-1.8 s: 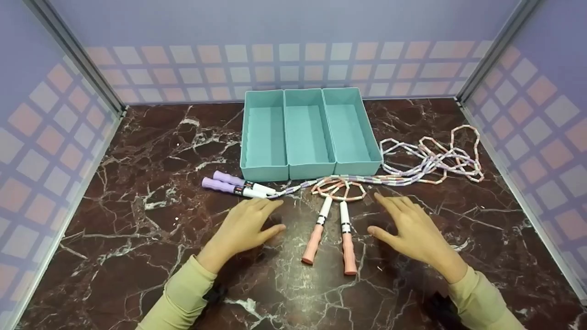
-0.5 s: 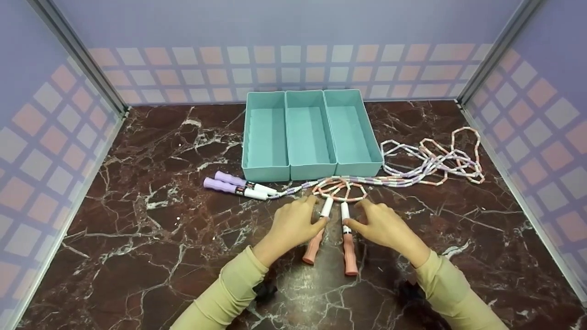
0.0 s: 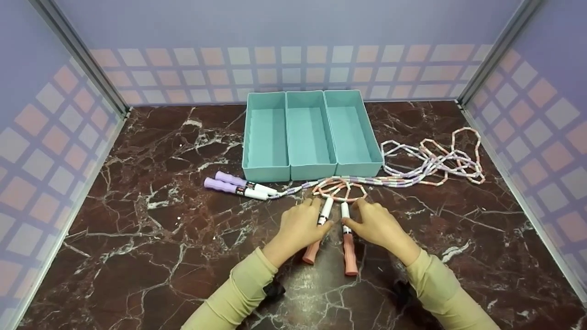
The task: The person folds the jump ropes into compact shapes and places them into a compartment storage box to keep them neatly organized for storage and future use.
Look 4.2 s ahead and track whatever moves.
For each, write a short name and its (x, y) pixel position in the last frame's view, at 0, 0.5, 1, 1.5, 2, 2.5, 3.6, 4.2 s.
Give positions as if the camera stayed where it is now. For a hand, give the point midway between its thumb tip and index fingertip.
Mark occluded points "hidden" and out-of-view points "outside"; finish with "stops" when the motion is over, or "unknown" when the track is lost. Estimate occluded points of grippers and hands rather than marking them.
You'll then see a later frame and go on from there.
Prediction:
orange and white beaded jump rope: (346, 220) (345, 220) (345, 219) (345, 219) (346, 216) (346, 216) (333, 221) (325, 221)
left hand: (322, 209) (322, 213) (321, 216) (318, 219) (315, 221) (320, 217) (326, 217) (330, 220)
right hand: (345, 211) (343, 214) (341, 215) (342, 215) (343, 210) (343, 207) (337, 205) (334, 206)

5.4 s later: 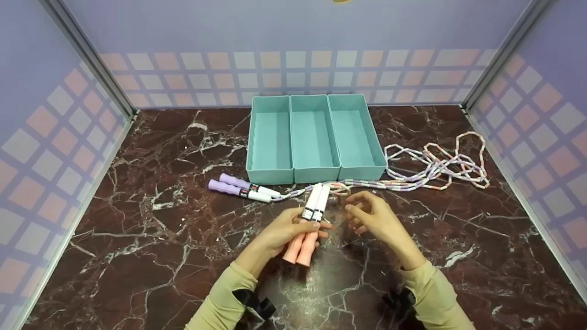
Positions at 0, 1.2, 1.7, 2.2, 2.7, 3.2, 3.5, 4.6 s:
orange and white beaded jump rope: (312, 216) (306, 197) (301, 188) (290, 177) (278, 171) (282, 176) (288, 180) (307, 203)
left hand: (319, 219) (312, 199) (309, 193) (298, 181) (286, 173) (290, 178) (293, 181) (317, 209)
right hand: (343, 202) (319, 173) (315, 189) (321, 191) (329, 189) (336, 183) (332, 192) (315, 203)

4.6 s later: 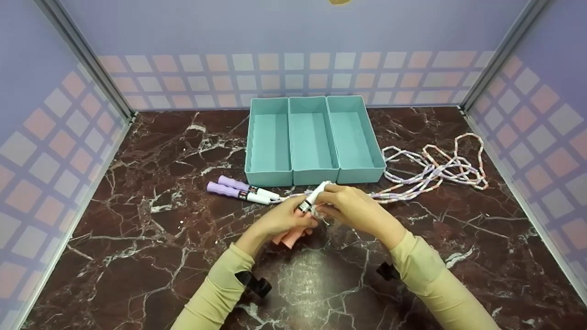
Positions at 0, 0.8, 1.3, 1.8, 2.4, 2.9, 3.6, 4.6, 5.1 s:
orange and white beaded jump rope: (306, 205) (314, 222) (325, 237) (329, 231) (316, 206) (307, 188) (288, 173) (281, 168) (291, 168)
left hand: (316, 211) (324, 216) (322, 239) (323, 237) (318, 209) (307, 195) (289, 180) (276, 164) (285, 166)
right hand: (314, 206) (312, 209) (316, 217) (327, 208) (334, 185) (328, 194) (326, 205) (331, 204) (340, 173)

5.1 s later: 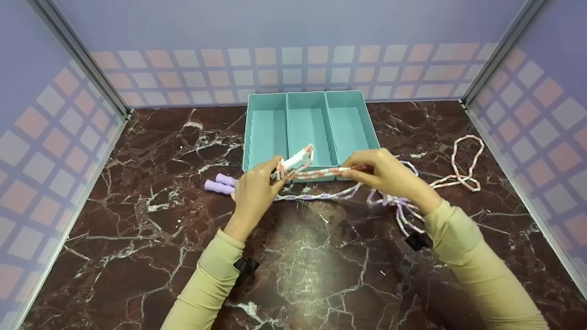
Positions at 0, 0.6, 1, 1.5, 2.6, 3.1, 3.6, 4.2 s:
orange and white beaded jump rope: (289, 167) (300, 166) (324, 181) (325, 188) (276, 144) (267, 140) (250, 139) (238, 137)
left hand: (282, 164) (293, 172) (317, 183) (317, 190) (277, 139) (267, 135) (250, 131) (238, 132)
right hand: (339, 172) (323, 163) (306, 147) (315, 140) (307, 171) (311, 178) (329, 189) (354, 179)

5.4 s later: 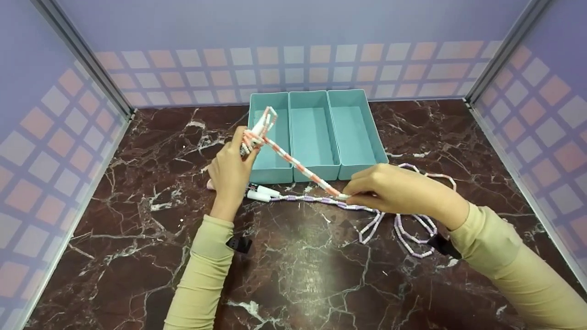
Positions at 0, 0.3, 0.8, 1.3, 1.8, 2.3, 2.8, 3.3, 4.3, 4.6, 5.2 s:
orange and white beaded jump rope: (254, 139) (278, 150) (314, 187) (338, 213) (338, 208) (289, 153) (274, 146) (275, 149) (328, 207) (334, 212) (330, 194)
left hand: (251, 136) (271, 147) (303, 175) (325, 205) (326, 197) (284, 152) (270, 142) (271, 145) (320, 200) (324, 210) (319, 193)
right hand: (347, 199) (338, 196) (331, 170) (332, 131) (339, 135) (329, 167) (322, 186) (327, 205) (330, 179) (331, 174) (327, 168)

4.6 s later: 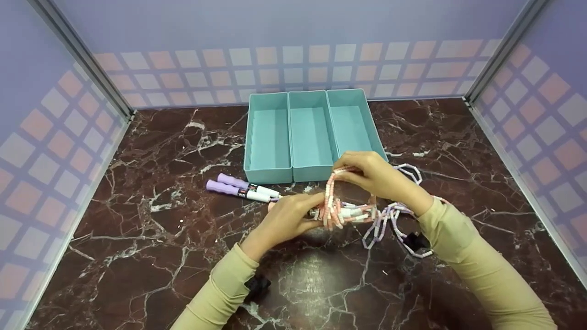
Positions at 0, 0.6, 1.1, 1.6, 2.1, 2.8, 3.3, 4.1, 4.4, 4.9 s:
orange and white beaded jump rope: (334, 212) (330, 194) (307, 171) (290, 160) (276, 146) (280, 148) (317, 183) (343, 217) (324, 182) (309, 165)
left hand: (324, 210) (319, 193) (302, 169) (286, 156) (271, 143) (272, 144) (308, 175) (332, 212) (314, 181) (296, 158)
right hand: (331, 174) (326, 168) (326, 180) (329, 190) (334, 186) (343, 179) (339, 171) (341, 170) (338, 176) (332, 191)

